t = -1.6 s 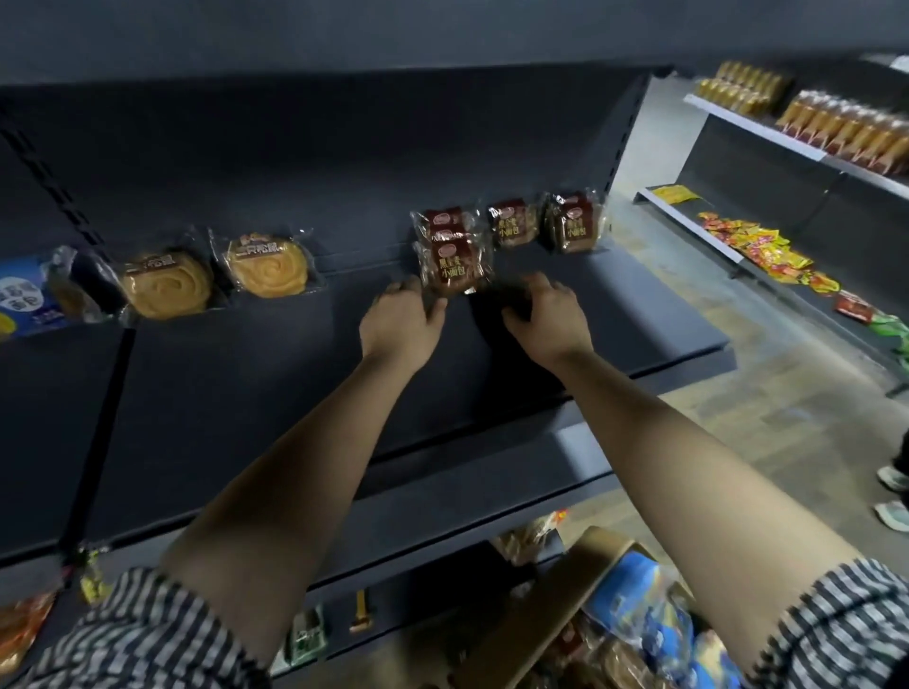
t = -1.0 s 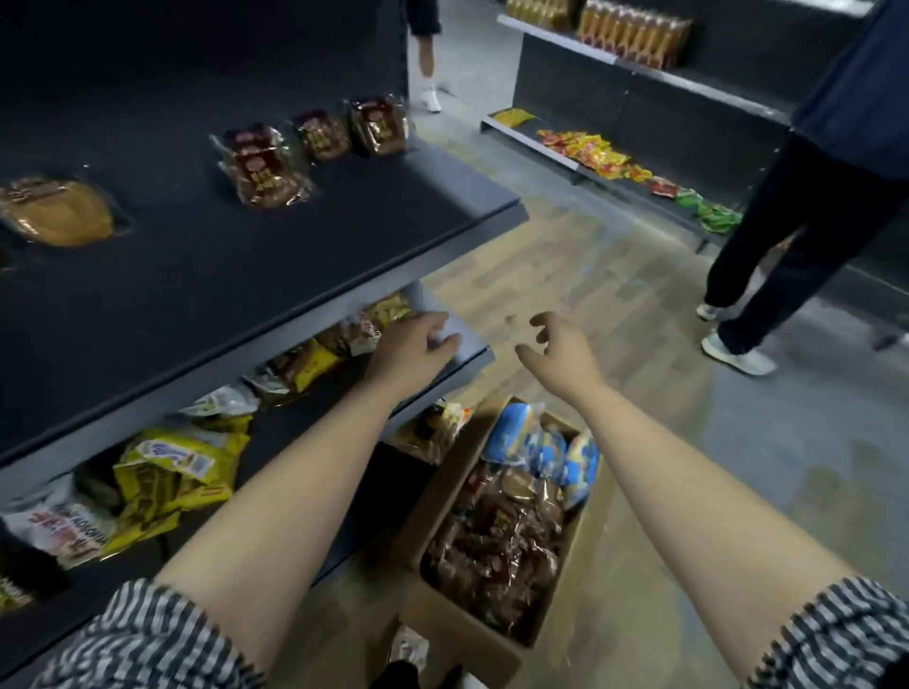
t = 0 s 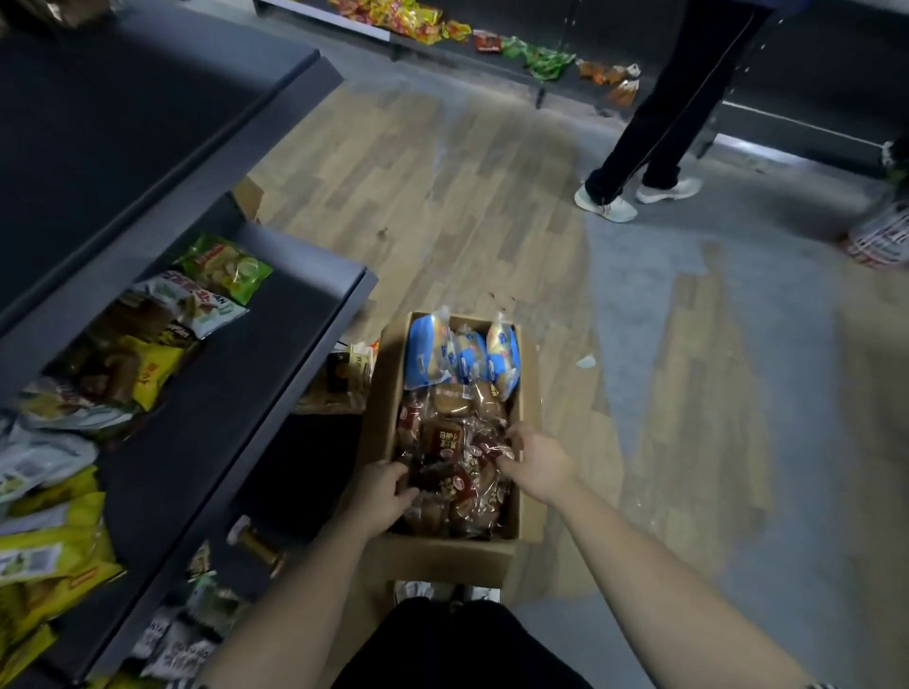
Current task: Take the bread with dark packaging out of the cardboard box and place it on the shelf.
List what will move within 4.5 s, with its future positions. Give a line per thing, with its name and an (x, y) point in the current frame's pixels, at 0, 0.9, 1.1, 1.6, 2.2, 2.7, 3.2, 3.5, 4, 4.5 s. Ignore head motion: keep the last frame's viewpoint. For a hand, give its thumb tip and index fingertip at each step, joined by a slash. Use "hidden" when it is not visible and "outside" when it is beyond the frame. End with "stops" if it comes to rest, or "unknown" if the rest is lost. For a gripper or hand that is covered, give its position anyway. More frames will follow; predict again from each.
dark-wrapped bread packet: (425, 511) (455, 362) (482, 338) (502, 321) (459, 278) (326, 149) outside outside outside outside
left hand: (417, 489)/(411, 473) (456, 379)/(441, 371) (493, 358)/(476, 342) (465, 306)/(446, 274) (431, 274)/(412, 283) (328, 211)/(277, 181) outside outside outside outside
right hand: (500, 459)/(507, 436) (504, 374)/(504, 393) (485, 313)/(487, 347) (526, 325)/(520, 312) (480, 307)/(493, 259) (373, 188)/(379, 136) (90, 101)/(55, 56) (22, 154)/outside outside outside

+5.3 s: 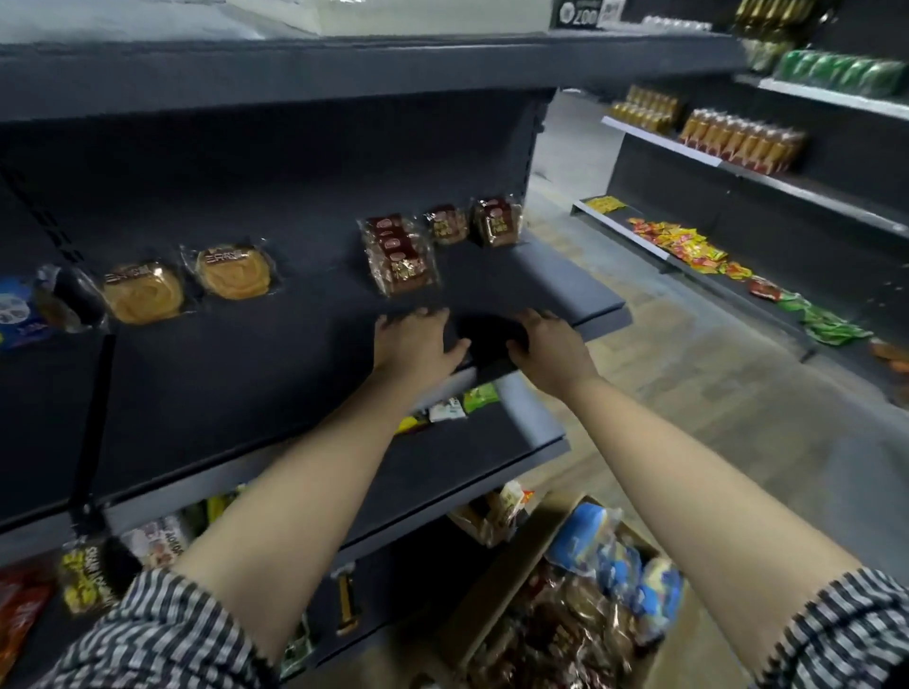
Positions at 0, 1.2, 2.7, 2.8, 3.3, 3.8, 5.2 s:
dark-wrapped bread packet: hidden outside (612, 664) (631, 645) (688, 588) (696, 552) (437, 328)
left hand: (467, 336)/(445, 305) (587, 585)/(583, 550) (556, 607)/(572, 569) (569, 600)/(587, 566) (658, 554)/(664, 548) (663, 523)/(649, 498) (423, 360)/(383, 296)
right hand: (510, 342)/(515, 323) (662, 675)/(671, 660) (615, 662)/(614, 667) (638, 643)/(637, 652) (706, 576)/(700, 565) (698, 605)/(743, 557) (480, 348)/(477, 322)

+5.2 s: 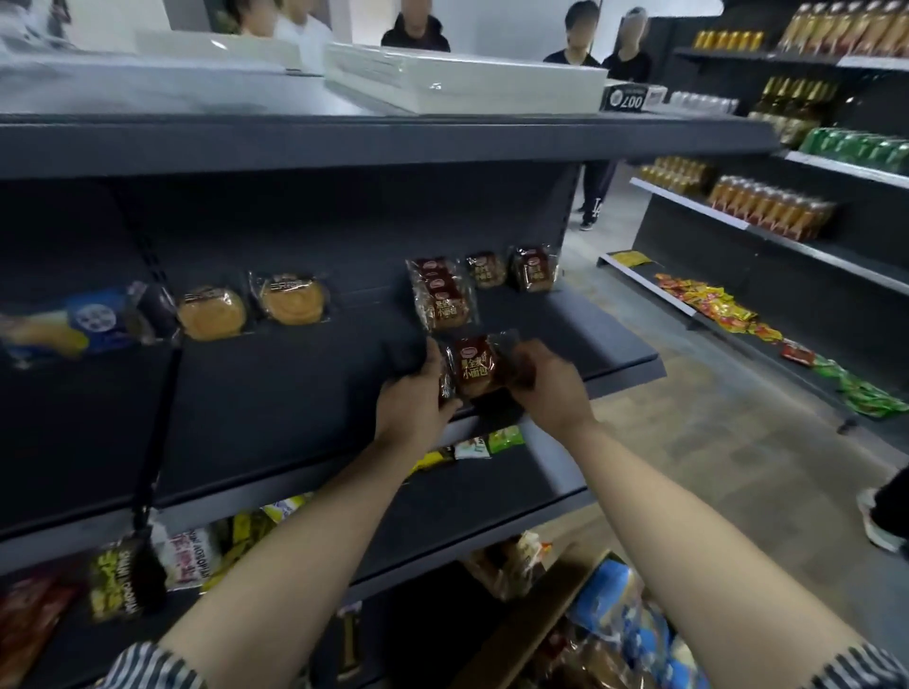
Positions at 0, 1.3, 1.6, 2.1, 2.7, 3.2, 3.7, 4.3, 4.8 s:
dark-wrapped bread packet: (476, 364) (448, 318) stops
left hand: (460, 394)/(428, 331) (439, 348)/(410, 302) (453, 366)/(406, 315) (523, 460)/(496, 399) (585, 564)/(573, 503) (575, 649)/(572, 590) outside outside (565, 663)/(579, 650)
right hand: (515, 386)/(514, 361) (479, 341)/(489, 321) (507, 364)/(512, 346) (584, 466)/(591, 439) (674, 619)/(694, 608) outside outside outside outside

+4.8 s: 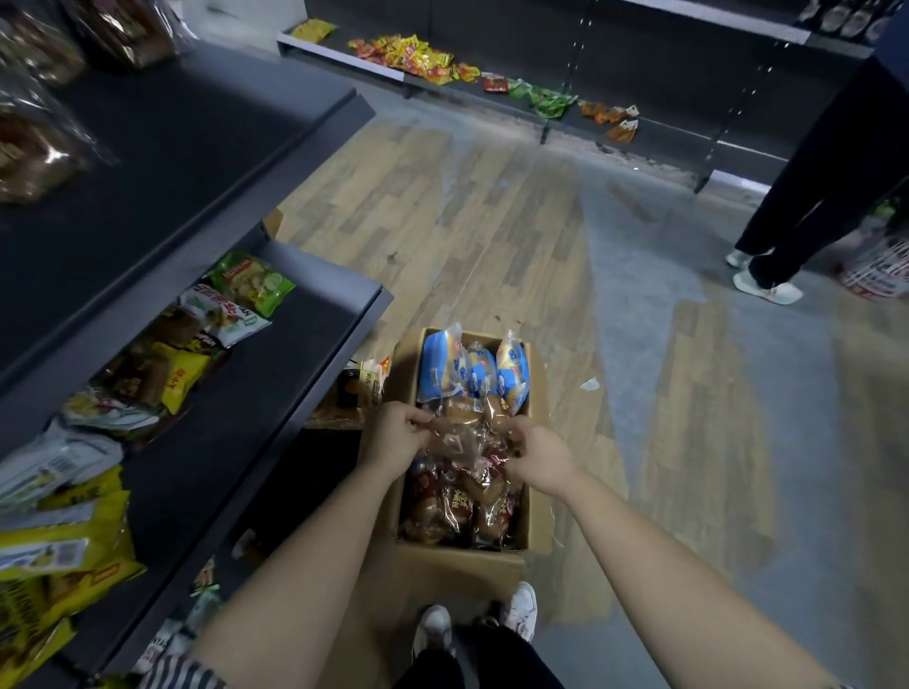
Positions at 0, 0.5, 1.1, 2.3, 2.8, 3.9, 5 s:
dark-wrapped bread packet: (454, 439) (471, 398) (477, 373) (458, 350) (413, 302) (204, 134) (74, 62)
left hand: (425, 437)/(431, 419) (449, 390)/(442, 396) (452, 355)/(454, 344) (448, 327)/(446, 331) (404, 294)/(383, 299) (196, 167)/(140, 124) (117, 93)/(41, 103)
right hand: (508, 470)/(502, 423) (487, 405)/(489, 389) (498, 383)/(491, 342) (451, 325)/(453, 292) (444, 317)/(451, 274) (263, 135)/(266, 114) (150, 87)/(118, 74)

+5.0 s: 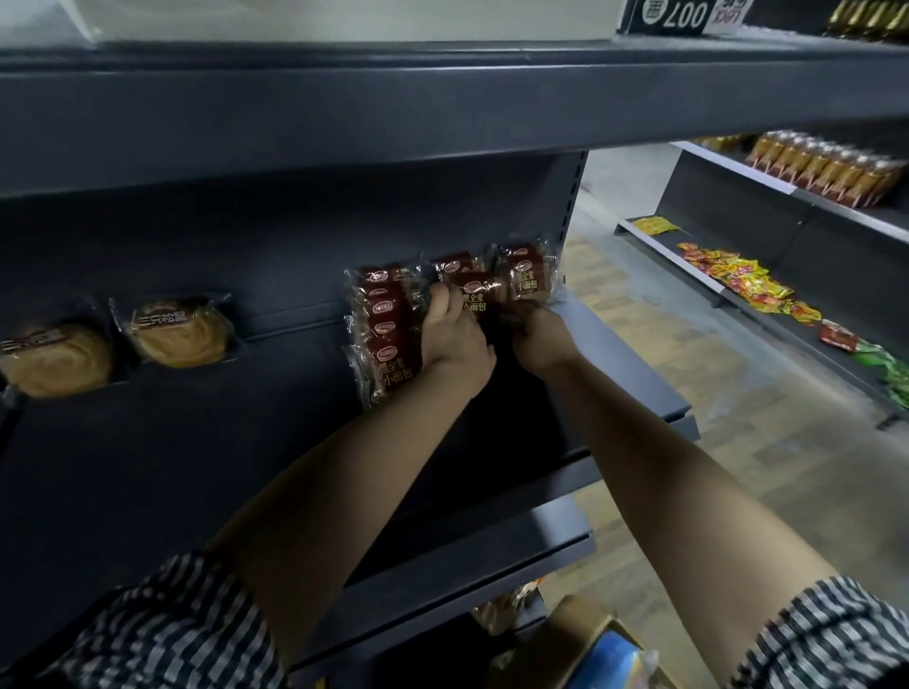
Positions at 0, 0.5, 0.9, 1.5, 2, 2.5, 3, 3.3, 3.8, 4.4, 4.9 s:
left hand: (491, 342)/(441, 325) (488, 333)/(445, 320) (530, 354)/(522, 308) (726, 478)/(715, 428) outside/(752, 656) outside outside outside outside outside outside
right hand: (514, 335)/(499, 314) (507, 337)/(491, 323) (531, 364)/(521, 336) (769, 530)/(783, 493) outside outside outside outside outside outside outside

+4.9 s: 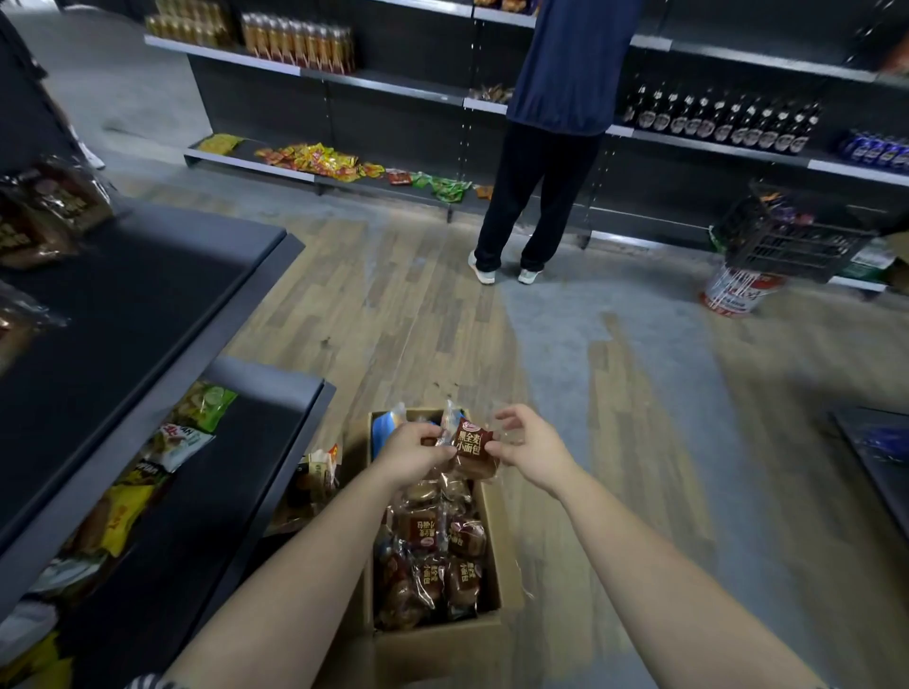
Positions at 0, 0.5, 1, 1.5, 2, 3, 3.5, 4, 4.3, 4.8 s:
dark-wrapped bread packet: (472, 448) (439, 407) (441, 358) (370, 339) (294, 310) (97, 262) (33, 243) (19, 243) (27, 240) (26, 231)
left hand: (453, 454)/(446, 436) (417, 417)/(398, 385) (431, 392)/(398, 344) (376, 370)/(319, 342) (306, 343)/(240, 315) (112, 294)/(5, 262) (56, 264)/outside (46, 256)/outside (51, 253)/outside (48, 233)/outside
right hand: (485, 449)/(493, 422) (456, 448)/(470, 406) (464, 382)/(466, 349) (397, 355)/(384, 320) (325, 318)/(320, 293) (155, 262)/(137, 243) (92, 246)/(75, 223) (84, 256)/(62, 226) (84, 262)/(70, 228) (115, 223)/(96, 195)

